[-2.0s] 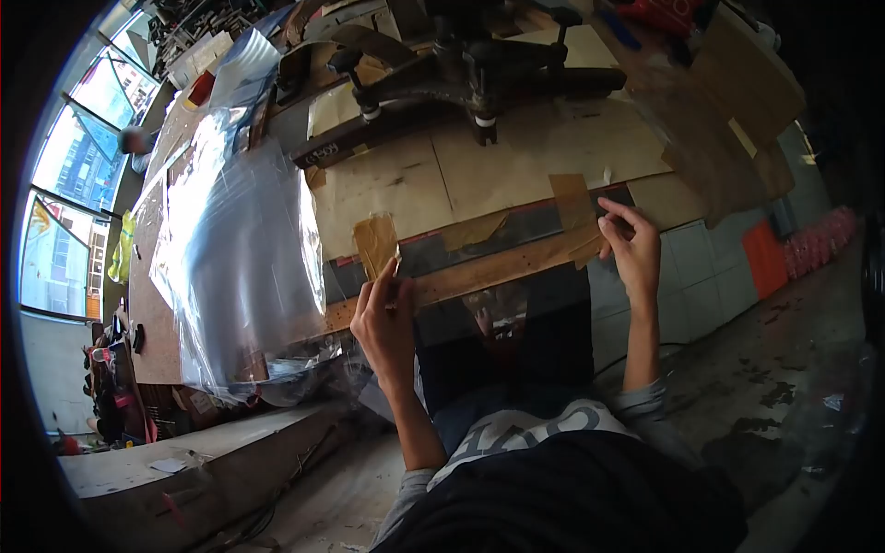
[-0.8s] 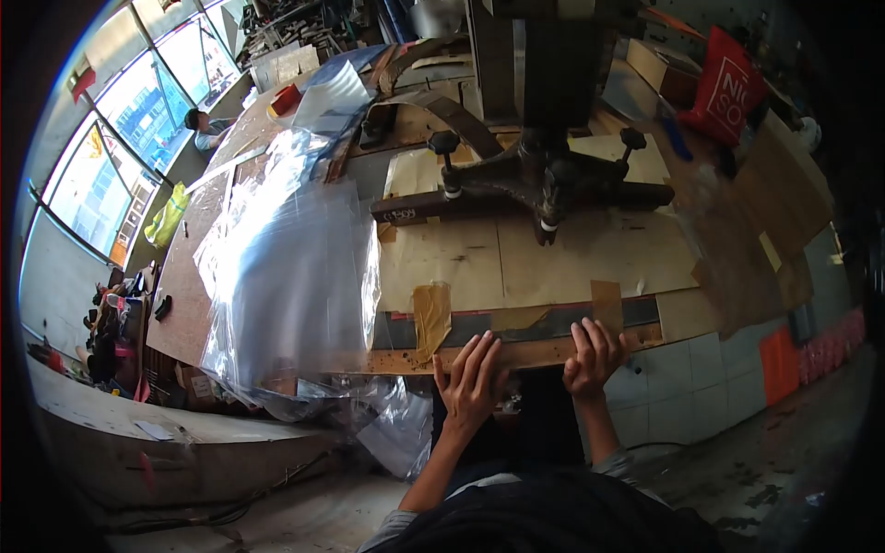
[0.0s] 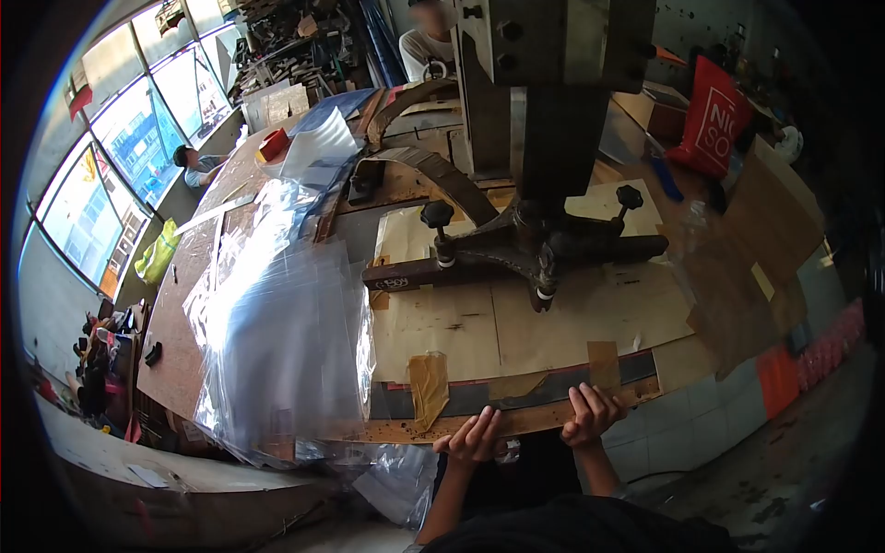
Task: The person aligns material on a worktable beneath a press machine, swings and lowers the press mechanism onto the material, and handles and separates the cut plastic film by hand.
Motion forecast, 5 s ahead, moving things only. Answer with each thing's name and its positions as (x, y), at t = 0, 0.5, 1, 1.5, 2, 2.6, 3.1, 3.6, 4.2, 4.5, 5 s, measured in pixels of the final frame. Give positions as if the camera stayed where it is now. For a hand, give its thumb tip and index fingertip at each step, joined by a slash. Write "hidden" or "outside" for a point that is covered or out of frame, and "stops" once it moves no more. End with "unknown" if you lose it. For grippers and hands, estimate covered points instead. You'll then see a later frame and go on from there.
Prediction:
clear plastic sheet: (517, 387) (517, 387) (517, 387) (517, 387) (517, 387) (519, 395) (518, 390) (525, 374) (517, 358) (518, 364) (520, 367)
left hand: (507, 437)/(496, 413) (506, 436)/(496, 413) (505, 437)/(496, 412) (503, 431)/(494, 409) (493, 453)/(492, 430) (465, 445)/(473, 431) (465, 446)/(472, 438) (454, 430)/(446, 414) (461, 344)/(470, 322) (449, 347)/(462, 336) (492, 383)/(475, 336)

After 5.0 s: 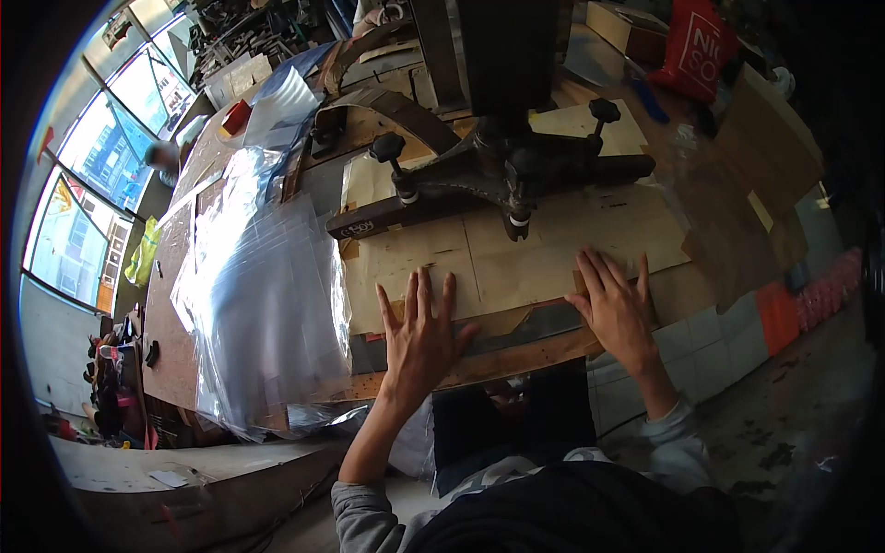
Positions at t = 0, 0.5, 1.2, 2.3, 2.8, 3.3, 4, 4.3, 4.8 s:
left hand: (472, 324)/(448, 274) (458, 278)/(438, 240) (456, 270)/(429, 240) (449, 266)/(422, 238) (449, 263)/(422, 240) (446, 260)/(422, 233) (456, 275)/(423, 243) (452, 273)/(423, 243) (449, 271)/(421, 241)
right hand: (568, 298)/(584, 255) (576, 243)/(581, 215) (579, 236)/(586, 205) (576, 230)/(581, 201) (585, 225)/(588, 207) (584, 227)/(586, 204) (576, 245)/(587, 213) stops

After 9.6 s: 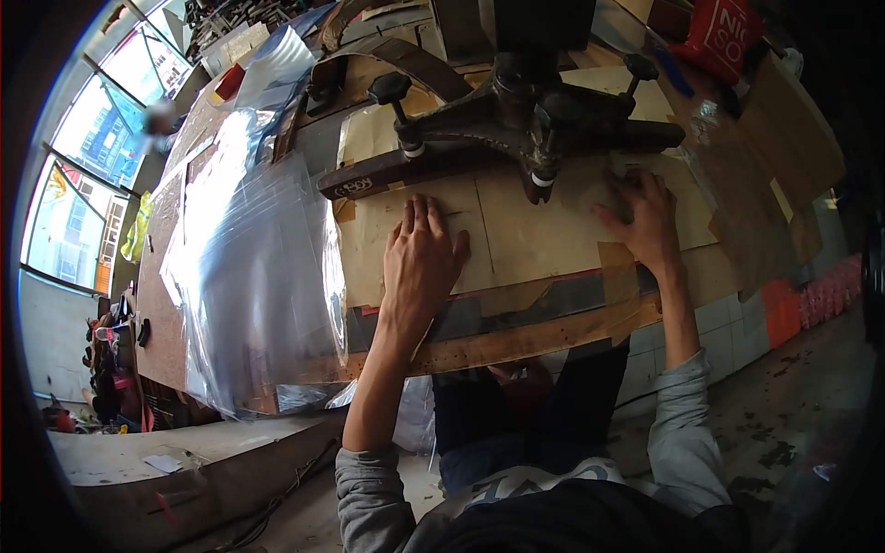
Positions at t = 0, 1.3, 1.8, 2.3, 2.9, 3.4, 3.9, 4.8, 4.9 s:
left hand: (459, 230)/(428, 198) (470, 371)/(450, 334) (472, 370)/(453, 340) (472, 372)/(454, 342) (474, 372)/(455, 344) (472, 373)/(455, 347) (472, 373)/(455, 347) (464, 365)/(448, 338) (465, 365)/(449, 338)
right hand: (599, 208)/(611, 173) (616, 338)/(611, 288) (611, 342)/(610, 292) stops

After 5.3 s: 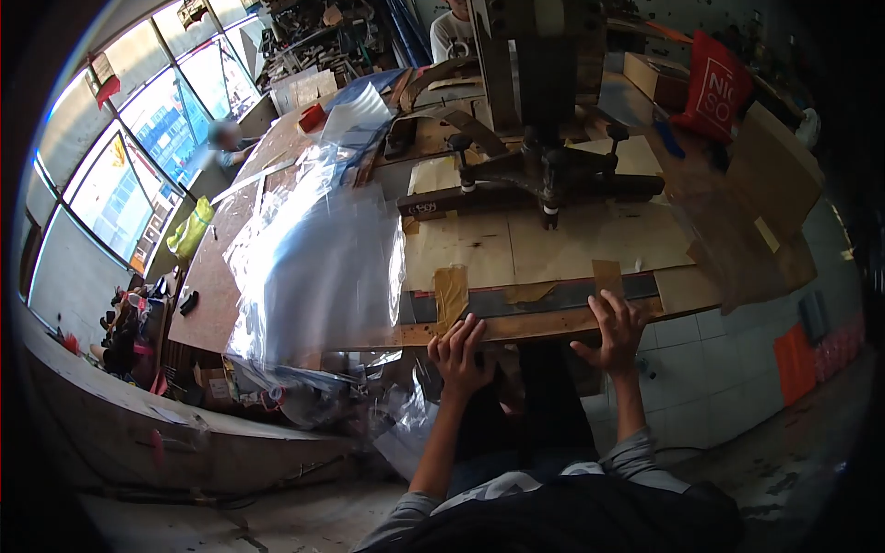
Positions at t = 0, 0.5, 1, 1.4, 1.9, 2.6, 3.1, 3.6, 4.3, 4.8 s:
clear plastic sheet: (532, 276) (532, 278) (533, 287) (527, 320) (536, 308) (544, 264) (537, 236) (537, 232) (528, 304) (534, 308)
left hand: (490, 345)/(480, 322) (483, 340)/(482, 327) (505, 340)/(507, 328) (472, 430)/(465, 427) (483, 359)/(471, 352) (444, 249)/(415, 221) (409, 211)/(377, 183) (396, 219)/(366, 194) (480, 334)/(465, 299) (493, 306)/(474, 274)
right hand: (570, 344)/(593, 301) (596, 322)/(593, 307) (637, 278)/(630, 263) (623, 439)/(616, 414) (625, 333)/(643, 313) (655, 271)/(681, 210) (661, 234)/(688, 168) (672, 240)/(696, 172) (614, 351)/(637, 323) (628, 320)/(627, 304)

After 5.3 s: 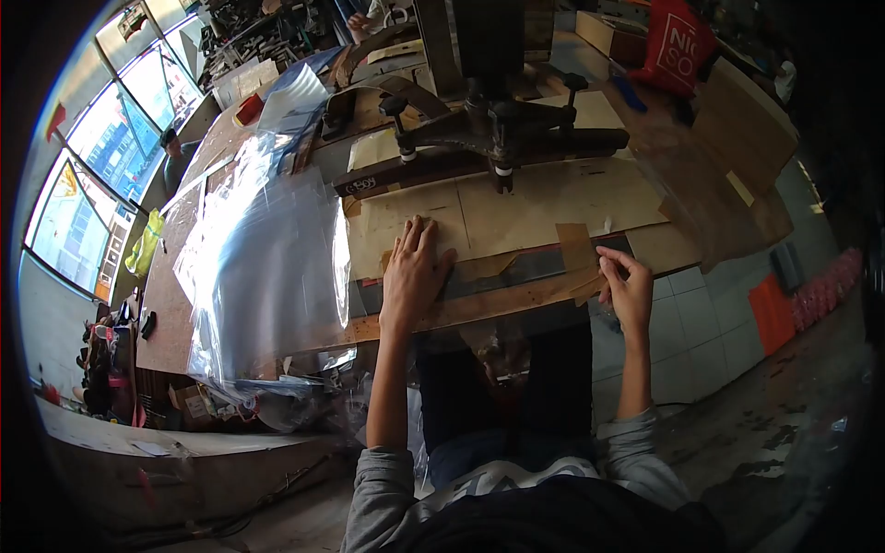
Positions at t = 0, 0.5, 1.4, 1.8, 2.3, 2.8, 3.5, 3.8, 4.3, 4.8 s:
left hand: (450, 252)/(431, 223) (450, 242)/(432, 213) (451, 239)/(432, 210) (452, 239)/(433, 211) (455, 241)/(435, 213) (452, 239)/(435, 212) (453, 242)/(436, 212) (444, 318)/(440, 282) (431, 335)/(420, 303) (436, 337)/(420, 311)
right hand: (602, 256)/(598, 250) (601, 247)/(600, 243) (602, 242)/(604, 243) (603, 242)/(605, 244) (607, 240)/(612, 243) (606, 241)/(611, 244) (605, 242)/(612, 244) (606, 267)/(620, 252) (641, 280)/(630, 265) (620, 290)/(613, 274)

